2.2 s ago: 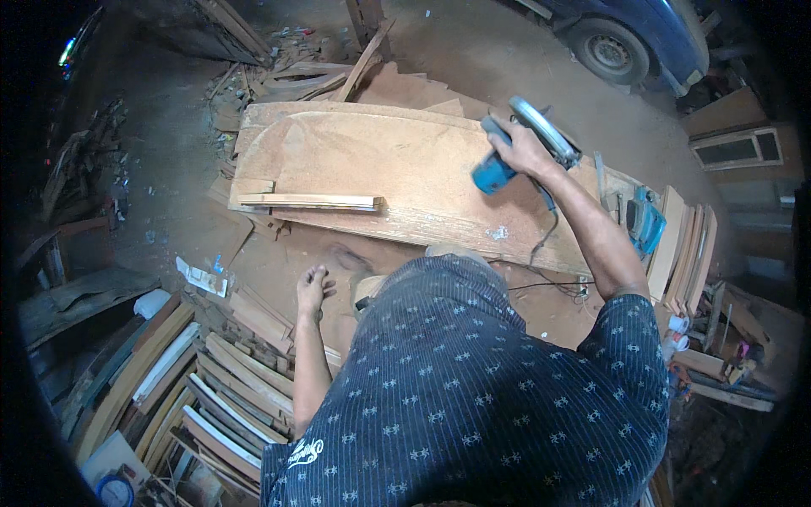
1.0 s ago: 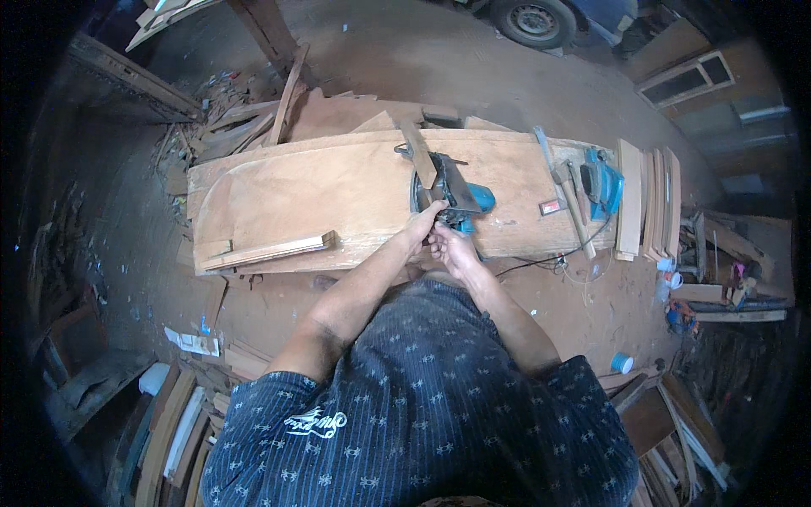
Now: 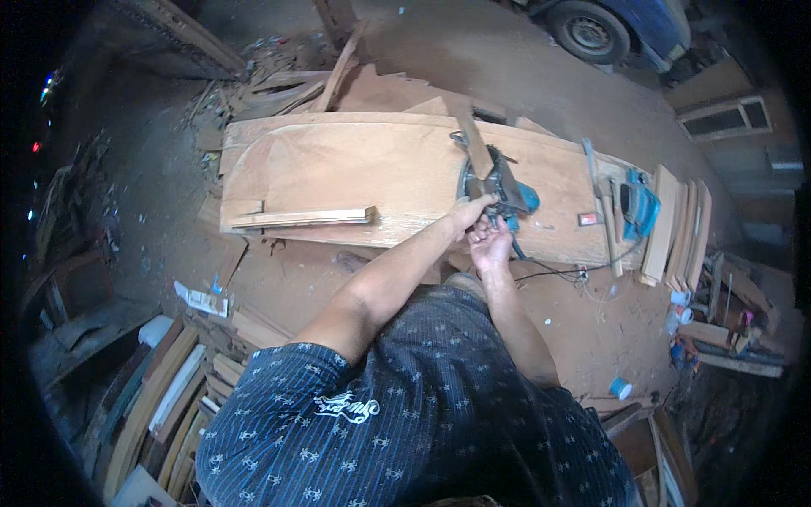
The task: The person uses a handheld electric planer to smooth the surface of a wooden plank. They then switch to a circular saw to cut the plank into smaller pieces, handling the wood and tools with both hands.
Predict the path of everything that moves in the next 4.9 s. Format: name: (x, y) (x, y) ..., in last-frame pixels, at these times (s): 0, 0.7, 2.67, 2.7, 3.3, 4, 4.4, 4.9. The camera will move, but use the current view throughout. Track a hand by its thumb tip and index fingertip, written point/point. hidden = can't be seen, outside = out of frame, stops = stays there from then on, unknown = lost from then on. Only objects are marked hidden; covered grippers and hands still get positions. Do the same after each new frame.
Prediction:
wide pale wooden plank: (302, 215) (339, 165) (254, 176) (254, 176) (254, 176) (254, 176) (252, 189) (207, 224)
thin wooden offcut with one dark face: (302, 222) (338, 186) (311, 132) (310, 132) (234, 322) stops
left hand: (492, 200)/(487, 210) (336, 171)/(325, 153) (311, 379)/(318, 385) (310, 376)/(317, 382) (285, 331)/(288, 333) (316, 355)/(322, 358) (309, 338)/(311, 339) (277, 288)/(295, 283)
right hand: (500, 215)/(486, 215) (439, 240)/(442, 232) (281, 167)/(299, 158) (277, 169)/(296, 158) (328, 224)/(329, 196) (322, 221)/(324, 177) (340, 207)/(352, 181) (297, 219)/(302, 215)

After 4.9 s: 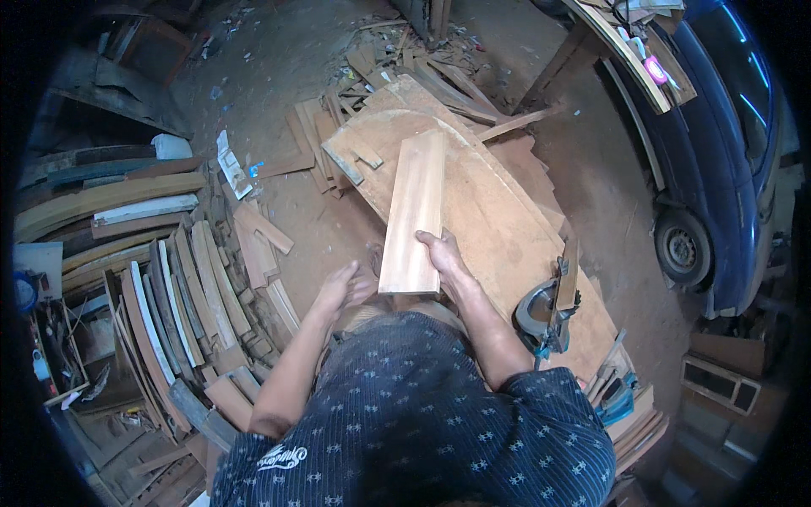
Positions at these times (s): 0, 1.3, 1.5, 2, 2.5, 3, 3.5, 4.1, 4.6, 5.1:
wide pale wooden plank: (414, 213) (524, 326) (546, 379) (587, 455) (651, 448) (639, 441) stops
left hand: (355, 264)/(363, 268) (451, 274)/(466, 272) (469, 356)/(475, 341) (503, 485)/(520, 460) (374, 427)/(369, 423) (439, 472)/(439, 462) (455, 488)/(456, 475) (372, 463)/(386, 451) (327, 396)/(325, 395) (320, 359)/(305, 336)
right hand: (418, 233)/(417, 229) (528, 278)/(505, 282) (530, 352)/(508, 343) (543, 458)/(570, 429) (618, 456)/(632, 462) (520, 490)/(516, 474) (492, 478)/(486, 472) (454, 466)/(451, 455) (435, 405)/(442, 407) (429, 410)/(439, 413)

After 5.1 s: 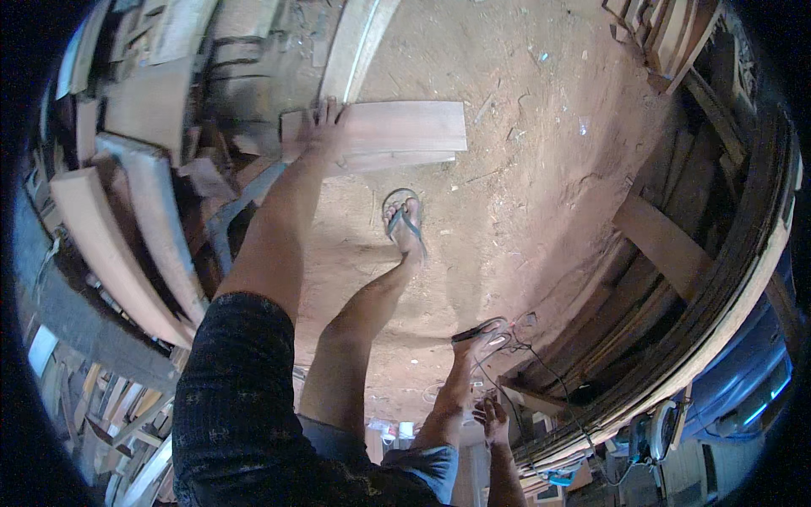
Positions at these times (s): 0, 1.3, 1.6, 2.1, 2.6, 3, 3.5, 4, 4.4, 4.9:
teal circular saw: (654, 431) (654, 431) (654, 431) (654, 431) (654, 431) (644, 417) (656, 424) (655, 487) (658, 473) (661, 451)
thick reddish wooden plank: (378, 128) (736, 436) (769, 377) (735, 325) (756, 283) (749, 295) stops
left hand: (340, 166)/(344, 106) (714, 411)/(709, 393) (748, 396)/(729, 363) (688, 332)/(657, 306) (745, 305)/(730, 286) (695, 237)/(672, 221) (696, 315)/(674, 290) (676, 447)/(664, 442) (675, 431)/(675, 412) (675, 402)/(676, 384)
right hand: (487, 402)/(482, 398) outside/(679, 491) (695, 446)/(715, 428) (685, 378)/(697, 366) (720, 361)/(724, 346) (616, 421)/(620, 412) (637, 427)/(636, 422) outside/(640, 492) (626, 496)/(639, 478) (645, 479)/(650, 462)

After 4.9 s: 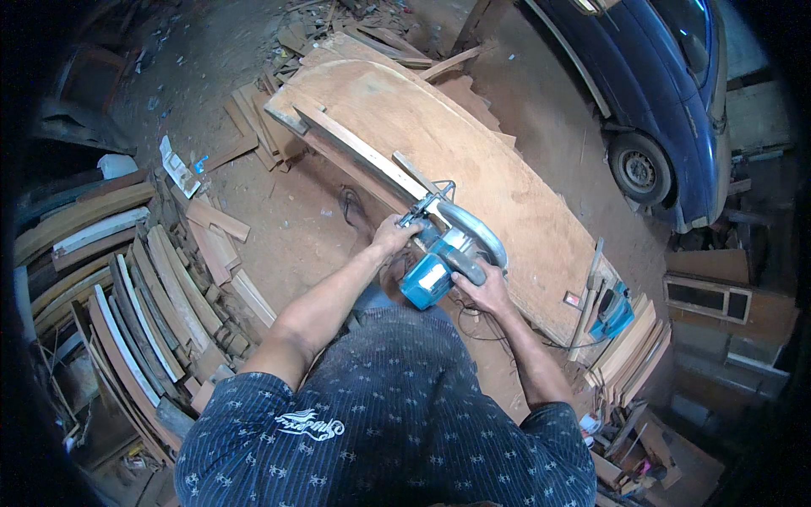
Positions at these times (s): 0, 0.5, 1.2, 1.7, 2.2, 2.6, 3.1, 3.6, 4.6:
teal circular saw: (450, 251) (447, 241) (437, 231) (429, 225) (422, 222) (414, 217) (404, 213) (392, 204) (367, 188)
left hand: (420, 228)/(411, 224) (415, 220)/(407, 221) (402, 210)/(398, 216) (396, 207)/(391, 213) (387, 201)/(383, 207) (380, 197)/(375, 201) (370, 190)/(367, 194) (361, 183)/(358, 186) (341, 170)/(337, 174)
right hand: (456, 278)/(463, 262) (450, 265)/(458, 256) (439, 255)/(449, 241) (435, 253)/(442, 238) (429, 250)/(435, 233) (420, 244)/(426, 228) (405, 235)/(412, 221) (394, 226)/(400, 212) (369, 209)/(375, 198)

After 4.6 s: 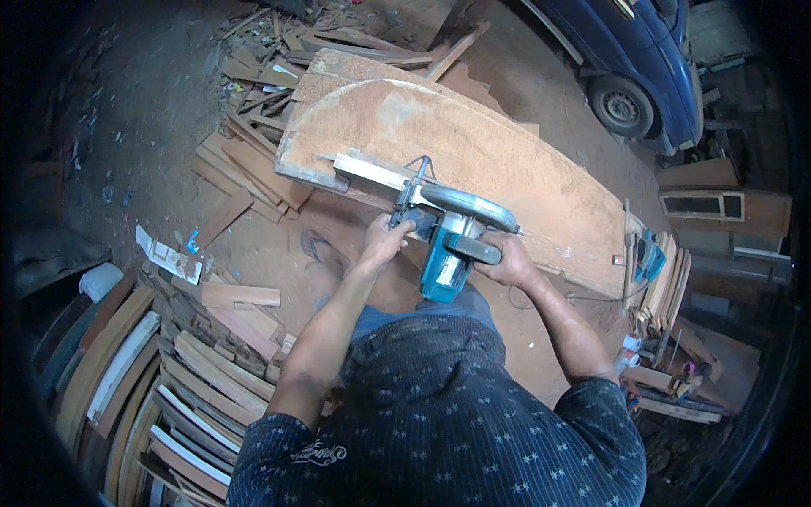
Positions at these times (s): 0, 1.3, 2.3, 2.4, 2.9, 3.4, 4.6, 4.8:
teal circular saw: (456, 237) (416, 223) (382, 216) (381, 215) (372, 210) (378, 208) (652, 289) (655, 288)
thick reddish wooden plank: (393, 180) (393, 180) (393, 180) (393, 180) (393, 180) (393, 180) (446, 216) (456, 214)
left hand: (413, 223)/(406, 227) (374, 212)/(367, 215) (343, 202)/(339, 206) (341, 202)/(337, 206) (330, 199)/(327, 202) (331, 196)/(329, 201) (527, 249)/(535, 233) (527, 251)/(531, 237)
right hand: (478, 265)/(478, 250) (436, 257)/(437, 241) (400, 246)/(405, 233) (396, 245)/(402, 232) (382, 242)/(390, 232) (391, 247)/(392, 228) (642, 326)/(647, 305) (645, 321)/(648, 306)

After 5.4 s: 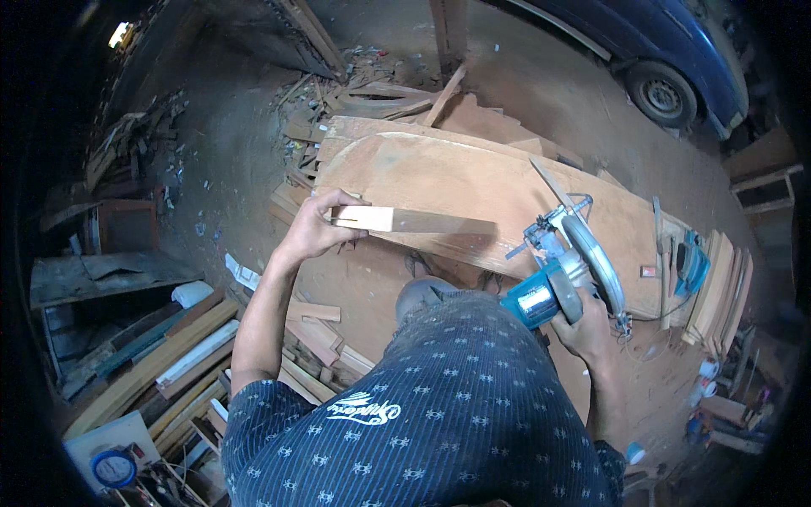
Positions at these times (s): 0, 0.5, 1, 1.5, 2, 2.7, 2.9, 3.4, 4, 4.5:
teal circular saw: (564, 273) (518, 269) (494, 263) (494, 263) (503, 267) (520, 265) (516, 264) (508, 261) (504, 261) (501, 259)
thick reddish wooden plank: (408, 222) (398, 226) (427, 224) (415, 224) (405, 216) stops
left hand: (360, 231)/(361, 210) (331, 225)/(332, 209) (354, 213)/(361, 202) (344, 211)/(351, 201) (434, 247)/(434, 243) (489, 257)/(485, 259) (483, 255)/(479, 258) (475, 252)/(473, 258) (470, 253)/(467, 258) (466, 252)/(462, 255)
right hand: (558, 313)/(569, 298) (510, 303)/(523, 294) (482, 303)/(496, 295) (486, 301)/(498, 291) (508, 297)/(518, 288) (532, 283)/(536, 272) (527, 283)/(532, 271) (521, 279)/(526, 266) stops

